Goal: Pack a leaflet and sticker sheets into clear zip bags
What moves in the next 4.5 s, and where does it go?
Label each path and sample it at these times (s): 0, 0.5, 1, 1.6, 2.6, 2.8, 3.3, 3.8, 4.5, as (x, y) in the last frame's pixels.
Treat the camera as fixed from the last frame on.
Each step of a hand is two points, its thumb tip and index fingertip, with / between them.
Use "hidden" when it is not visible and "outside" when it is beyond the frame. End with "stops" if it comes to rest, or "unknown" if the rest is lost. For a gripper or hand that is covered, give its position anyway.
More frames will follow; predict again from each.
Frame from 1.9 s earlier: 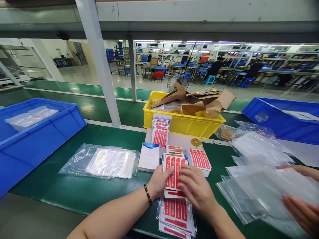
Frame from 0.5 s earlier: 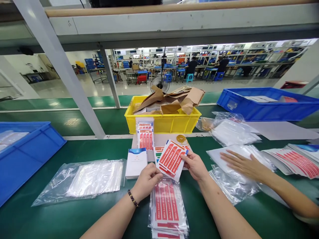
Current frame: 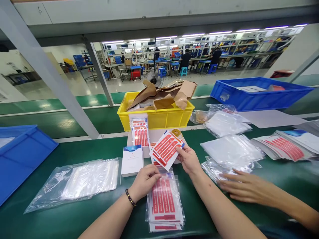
leaflet and sticker sheet set with red labels on top: (166, 149) (165, 159) (158, 197) (160, 190) (160, 192) (160, 192) (159, 195) (164, 202) outside
clear zip bag: (164, 198) (163, 196) (157, 193) (159, 187) (160, 189) (160, 189) (158, 193) (163, 200) outside
stack of filled zip bags: (165, 204) (165, 204) (165, 204) (165, 204) (165, 204) (165, 204) (165, 204) (165, 204) outside
left hand: (160, 174)/(160, 180) (156, 169)/(158, 171) (153, 166)/(154, 168) (153, 164)/(151, 167) (153, 164)/(152, 167) (154, 165)/(152, 167) (152, 167)/(154, 165) outside outside
right hand: (175, 147)/(174, 144) (172, 152)/(170, 150) (163, 170)/(161, 172) (162, 165)/(159, 159) (163, 164)/(169, 172) (161, 164)/(163, 170) (157, 166)/(156, 167) (159, 182)/(160, 175) (161, 222)/(161, 192)

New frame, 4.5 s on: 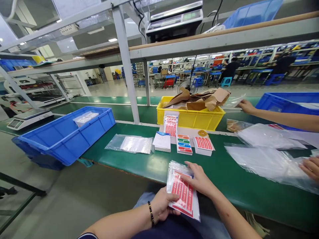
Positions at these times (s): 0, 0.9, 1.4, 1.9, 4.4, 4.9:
leaflet and sticker sheet set with red labels on top: (183, 193) (176, 159) (180, 134) (173, 125) stops
clear zip bag: (183, 190) (176, 157) (180, 131) (174, 122) stops
stack of filled zip bags: (182, 191) (177, 156) (181, 131) (174, 122) stops
left hand: (180, 195)/(180, 190) (170, 150)/(173, 147) (170, 125)/(173, 124) (169, 116)/(170, 115) (126, 157)/(123, 148) (127, 158)/(123, 152)
right hand: (183, 175)/(185, 162) (184, 157)/(193, 144) (181, 140)/(181, 140) (177, 128)/(178, 128) unknown

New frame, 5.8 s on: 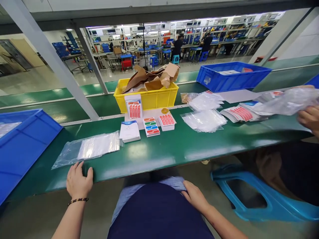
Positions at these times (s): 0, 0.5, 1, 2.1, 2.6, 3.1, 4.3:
clear zip bag: hidden hidden hidden (100, 142) (101, 141) (128, 139) (138, 144)
left hand: (90, 168)/(84, 162) (89, 169)/(84, 162) (89, 169)/(83, 164) (103, 141)/(104, 146) (101, 140)/(102, 144) (124, 137)/(125, 144) (147, 134)/(145, 140)
right hand: (183, 191)/(181, 189) (182, 190)/(190, 198) (184, 195)/(193, 200) (152, 122)/(153, 125) (150, 128)/(151, 130) (142, 130)/(131, 141) (148, 139)/(149, 139)

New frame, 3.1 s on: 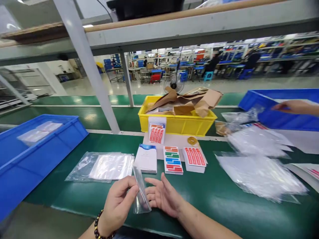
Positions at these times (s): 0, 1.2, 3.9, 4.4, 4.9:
clear zip bag: (141, 193) (152, 185) hidden hidden outside
left hand: (136, 187)/(136, 197) (165, 174)/(161, 182) unknown
right hand: (161, 173)/(144, 180) (166, 181)/(166, 182) unknown

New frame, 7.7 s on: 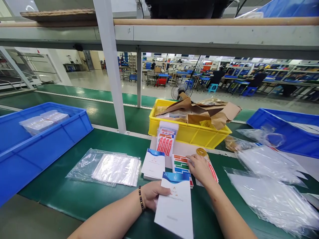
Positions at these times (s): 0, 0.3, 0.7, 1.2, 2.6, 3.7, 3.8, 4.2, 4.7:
white leaflet with blue header: (175, 202) (178, 206) (178, 201) (176, 203) (170, 198) (170, 195) (170, 195) (168, 189) (168, 189)
multicoloured sticker sheet: (182, 168) (182, 169) (182, 168) (182, 166) (176, 198) (175, 194) (175, 193) (171, 188) (171, 187)
red warning sticker sheet: (209, 170) (209, 170) (209, 170) (209, 170) (203, 169) (203, 170) (202, 170) (175, 181) (172, 186)
left hand: (170, 193)/(180, 191) (177, 196)/(181, 197) (176, 188)/(180, 192) (176, 189)/(181, 190) (175, 183)/(178, 182) (172, 180)/(177, 180) (172, 179)/(176, 179) (168, 173)/(172, 174) (170, 175)/(174, 175)
right hand: (189, 161)/(186, 158) (187, 161)/(186, 158) (187, 161)/(187, 158) (190, 154)/(190, 157) (204, 173)/(207, 176) (209, 175)/(204, 173) (208, 174)/(203, 170) (179, 196)/(172, 192) (176, 201)/(169, 198)

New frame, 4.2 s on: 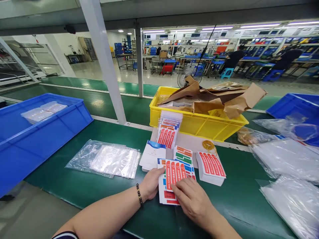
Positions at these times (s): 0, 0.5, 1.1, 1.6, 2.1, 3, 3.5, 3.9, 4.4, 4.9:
clear zip bag: (192, 222) (192, 222) (192, 222) (192, 222) (192, 222) (170, 212) (177, 197) (170, 213) (174, 208) (175, 210)
white leaflet with blue header: (168, 183) (168, 182) (172, 185) (174, 190) (184, 175) (186, 172) (177, 188) (168, 216) (172, 211) (173, 213)
multicoloured sticker sheet: (170, 183) (170, 182) (174, 185) (176, 188) (184, 174) (187, 172) (178, 186) (169, 215) (173, 209) (173, 211)
red warning sticker sheet: (175, 175) (172, 180) (174, 185) (175, 188) (184, 176) (186, 174) (178, 188) (170, 214) (175, 210) (175, 212)
left hand: (167, 167)/(171, 168) (169, 170)/(175, 170) (173, 176)/(176, 176) (174, 182)/(178, 180) (175, 183)/(178, 185) (174, 187)/(175, 189) (174, 184)/(175, 186) (173, 182)/(175, 179) (172, 179)/(170, 182) (173, 181)/(172, 184)
right hand: (178, 193)/(171, 187) (174, 197)/(167, 193) (189, 177)/(185, 172) (186, 177)/(183, 175) (198, 171)/(195, 168) (198, 169)/(195, 169) (188, 176)/(184, 163) (180, 191)/(177, 192) (183, 185)/(179, 179) (180, 181)/(182, 185)

